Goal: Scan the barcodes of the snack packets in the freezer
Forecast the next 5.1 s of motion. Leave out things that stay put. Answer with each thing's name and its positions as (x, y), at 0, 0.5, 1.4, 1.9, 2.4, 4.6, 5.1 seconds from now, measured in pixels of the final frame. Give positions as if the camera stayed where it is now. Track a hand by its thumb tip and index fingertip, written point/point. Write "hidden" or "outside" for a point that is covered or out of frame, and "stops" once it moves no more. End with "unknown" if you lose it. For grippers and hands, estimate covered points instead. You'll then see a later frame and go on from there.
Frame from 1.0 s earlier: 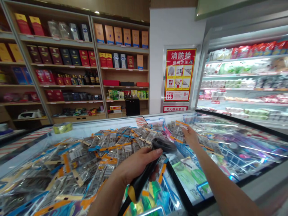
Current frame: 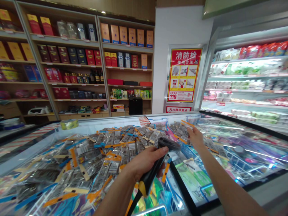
black and yellow barcode scanner: (155, 161) (158, 159) (148, 153) (145, 151) (143, 151) (140, 148) (138, 148)
orange-edged clear snack packet: (183, 132) (182, 132) (192, 136) (195, 142) (195, 142) hidden hidden
left hand: (168, 147)/(164, 158) (169, 146)/(165, 156) (158, 138)/(156, 150) (154, 136)/(153, 147) (152, 135)/(152, 149) (148, 133)/(148, 146) (145, 132)/(145, 144)
right hand: (187, 128)/(185, 127) (185, 128)/(183, 129) (194, 131)/(194, 134) unknown

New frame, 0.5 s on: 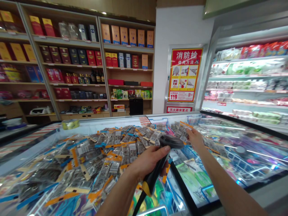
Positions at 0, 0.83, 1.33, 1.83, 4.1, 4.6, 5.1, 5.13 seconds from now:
black and yellow barcode scanner: (159, 160) (149, 153) (145, 151) (144, 151) (140, 149) (139, 148) (140, 150) (141, 150)
orange-edged clear snack packet: (183, 133) (193, 137) (195, 142) (195, 142) hidden hidden hidden hidden
left hand: (170, 146)/(166, 156) (159, 138)/(157, 150) (155, 136)/(154, 148) (153, 135)/(153, 149) (148, 133)/(149, 146) (146, 132)/(146, 144) (149, 134)/(149, 147) (150, 134)/(150, 148)
right hand: (186, 128)/(184, 130) (194, 132)/(195, 134) unknown

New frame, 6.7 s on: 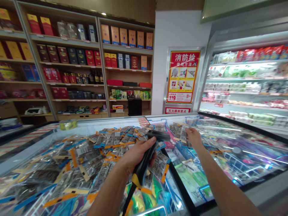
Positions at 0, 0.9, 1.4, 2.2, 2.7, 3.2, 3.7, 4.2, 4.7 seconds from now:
black and yellow barcode scanner: (146, 154) (141, 150) (141, 150) (149, 157) (155, 161) stops
blue-edged clear snack packet: hidden (157, 142) (166, 138) (172, 137) (178, 136) stops
left hand: (155, 137)/(154, 150) (149, 135)/(148, 146) (149, 135)/(148, 147) (160, 142)/(158, 154) (167, 146)/(164, 158) stops
right hand: (186, 129)/(185, 130) (178, 133)/(178, 132) (173, 137)/(173, 139) unknown

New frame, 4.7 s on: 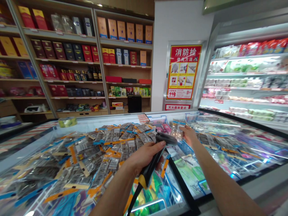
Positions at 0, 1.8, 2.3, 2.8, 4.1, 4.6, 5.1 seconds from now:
black and yellow barcode scanner: (154, 157) (139, 147) (148, 154) (153, 157) (157, 157) (141, 148) (132, 150)
blue-edged clear snack packet: hidden hidden (179, 130) (179, 131) (179, 130) (190, 133) (189, 137)
left hand: (165, 141)/(163, 154) (147, 131)/(147, 144) (159, 138)/(156, 150) (166, 143)/(164, 156) (165, 141)/(165, 154) (149, 133)/(149, 143) (141, 135)/(140, 146)

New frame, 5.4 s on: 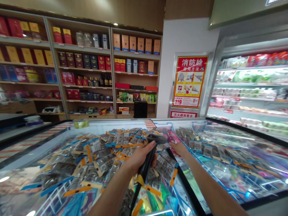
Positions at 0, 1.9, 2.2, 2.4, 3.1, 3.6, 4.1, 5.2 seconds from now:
black and yellow barcode scanner: (148, 157) (170, 174) (170, 175) (171, 175) (171, 147) (171, 161) (169, 160) (151, 152)
blue-edged clear snack packet: (165, 145) (192, 140) (192, 139) (192, 138) (194, 135) (196, 137) (196, 137) (199, 144)
left hand: (154, 141)/(155, 153) (177, 157)/(177, 168) (177, 156)/(177, 170) (178, 157)/(178, 171) (182, 141)/(177, 145) (183, 150)/(179, 157) (180, 148)/(177, 156) (162, 140)/(159, 148)
right hand: (169, 143)/(174, 148) (191, 137)/(191, 137) unknown

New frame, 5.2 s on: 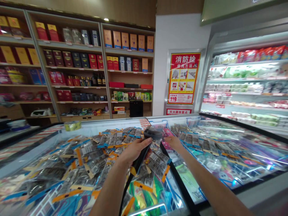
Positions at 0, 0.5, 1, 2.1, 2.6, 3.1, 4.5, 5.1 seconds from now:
black and yellow barcode scanner: (142, 151) (126, 155) (145, 163) (130, 155) (128, 159) (129, 161) (144, 171) (148, 171)
beige-edged clear snack packet: hidden (162, 141) (176, 136) (197, 142) hidden hidden hidden hidden
orange-edged clear snack packet: hidden hidden hidden (152, 146) hidden hidden (172, 138) (171, 137)
left hand: (152, 139)/(150, 147) (135, 142)/(133, 151) (153, 149)/(151, 158) (136, 141)/(138, 150) (135, 143)/(135, 153) (137, 145)/(138, 155) (155, 156)/(151, 164) (156, 154)/(157, 165)
right hand: (165, 137)/(167, 141) (166, 136)/(168, 137) (179, 134)/(181, 134) (200, 136)/(199, 135) unknown

